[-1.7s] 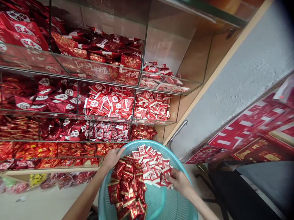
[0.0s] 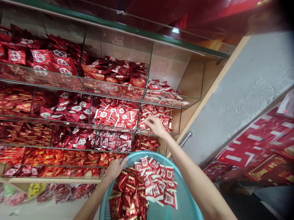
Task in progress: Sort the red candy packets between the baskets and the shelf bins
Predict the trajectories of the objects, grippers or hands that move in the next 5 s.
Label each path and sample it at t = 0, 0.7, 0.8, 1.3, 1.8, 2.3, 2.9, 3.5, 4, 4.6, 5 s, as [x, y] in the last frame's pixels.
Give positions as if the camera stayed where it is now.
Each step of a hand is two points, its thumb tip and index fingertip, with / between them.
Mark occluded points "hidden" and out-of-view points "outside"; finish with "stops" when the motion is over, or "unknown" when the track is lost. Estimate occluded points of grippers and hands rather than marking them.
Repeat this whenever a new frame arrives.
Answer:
red candy packet with white edges: [144, 123] [158, 175] [160, 182] [171, 192] [169, 191] [164, 190] [163, 189] [163, 189] [163, 189] hidden hidden
red candy packet with white edges: hidden hidden hidden hidden hidden hidden hidden [147, 119] [155, 123] [161, 174] [159, 176]
right hand: [145, 121]/[144, 122] [164, 168]/[163, 173] [167, 175]/[166, 178] [178, 194]/[180, 200] [176, 194]/[178, 199] [170, 194]/[173, 199] [173, 174]/[174, 178] [147, 122]/[146, 119] [160, 123]/[158, 123] [166, 170]/[165, 174] [163, 173]/[162, 177]

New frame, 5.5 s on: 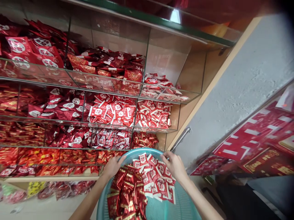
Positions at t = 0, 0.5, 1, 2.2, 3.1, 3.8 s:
teal plastic basket: [148, 200] [148, 195] [148, 195] [149, 205] [148, 204] [148, 207]
red candy packet with white edges: hidden [153, 120] [159, 115] [164, 183] hidden hidden
small bunch of red and white candy packets: hidden hidden hidden hidden [163, 214] [158, 218]
right hand: [162, 155]/[163, 159] [153, 120]/[155, 118] [163, 114]/[164, 117] [169, 177]/[170, 181] [199, 197]/[203, 196] outside/[158, 218]

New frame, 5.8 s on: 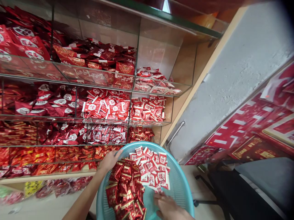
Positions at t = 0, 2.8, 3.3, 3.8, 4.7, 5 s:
teal plastic basket: [145, 194] [139, 189] [128, 193] [102, 202] [98, 195] [99, 193]
left hand: [122, 150]/[119, 158] [96, 214]/[102, 208] unknown
right hand: [161, 213]/[154, 205] [167, 167]/[168, 167] [137, 150]/[143, 157] [112, 148]/[120, 153] [101, 146]/[107, 149] [108, 151]/[111, 148]

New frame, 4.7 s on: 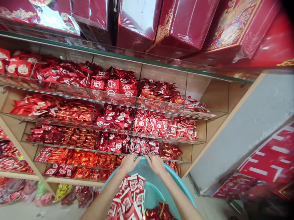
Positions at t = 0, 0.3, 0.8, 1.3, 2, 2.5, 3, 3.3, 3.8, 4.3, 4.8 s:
teal plastic basket: [148, 200] [147, 200] [144, 200] [139, 199] [141, 198] [135, 195] [132, 187] [134, 182] [134, 185] [134, 192] [134, 195]
red candy packet with round white emblem: hidden hidden hidden hidden hidden hidden hidden hidden [157, 125] [154, 126] [140, 177]
left hand: [141, 157]/[137, 159] [139, 158]/[136, 159] [134, 157]/[131, 156] [132, 157]/[129, 159] [132, 158]/[130, 155] [129, 158]/[130, 153] stops
right hand: [147, 155]/[148, 159] [150, 161]/[150, 159] [147, 160]/[147, 156] [146, 158]/[147, 159] [148, 159]/[147, 161] [146, 160]/[145, 161] [147, 157]/[146, 159] [158, 138]/[159, 139] [156, 129]/[155, 122] [154, 129]/[154, 122] [138, 181]/[139, 174]

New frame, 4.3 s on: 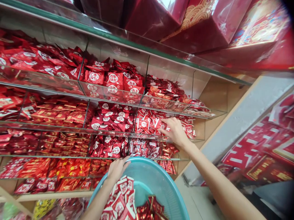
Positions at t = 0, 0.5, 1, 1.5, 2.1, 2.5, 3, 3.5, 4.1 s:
teal plastic basket: [139, 200] [139, 205] [139, 199] [138, 195] [137, 193] [138, 198] [138, 202] [138, 198] [138, 196]
red candy packet with round white emblem: [161, 126] [143, 182] [141, 185] stops
red candy packet with round white emblem: hidden hidden hidden [156, 122] [158, 123] [166, 130] [145, 177] [140, 180] [140, 180]
right hand: [159, 130]/[159, 122] [141, 187]/[141, 179] [139, 187]/[138, 177] [154, 122]/[157, 121] [159, 119]/[159, 121] [164, 129]/[163, 129] [148, 173]/[152, 180] [148, 172]/[150, 174] [142, 128]/[142, 119]

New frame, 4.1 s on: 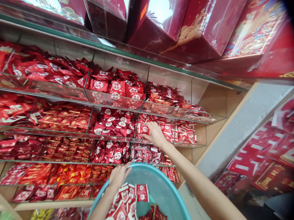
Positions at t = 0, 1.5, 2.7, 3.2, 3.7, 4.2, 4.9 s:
teal plastic basket: [140, 205] [140, 215] [139, 206] [139, 204] [139, 206] [139, 215] [139, 213]
red candy packet with round white emblem: [142, 197] [142, 197] [142, 197] [142, 197] [142, 197] [142, 197] [142, 206]
red candy packet with round white emblem: [142, 188] [142, 188] [142, 188] [142, 188] [142, 188] [142, 188] [142, 194]
red candy packet with round white emblem: [145, 129] [151, 185] [151, 195] stops
red candy packet with round white emblem: hidden hidden [168, 128] [165, 128] [170, 130] [147, 185] [142, 187]
right hand: [144, 134]/[144, 124] [149, 187]/[149, 175] [167, 128]/[171, 126] [163, 128]/[169, 124] [170, 129]/[175, 126] [148, 189]/[148, 181] [147, 204]/[144, 189]

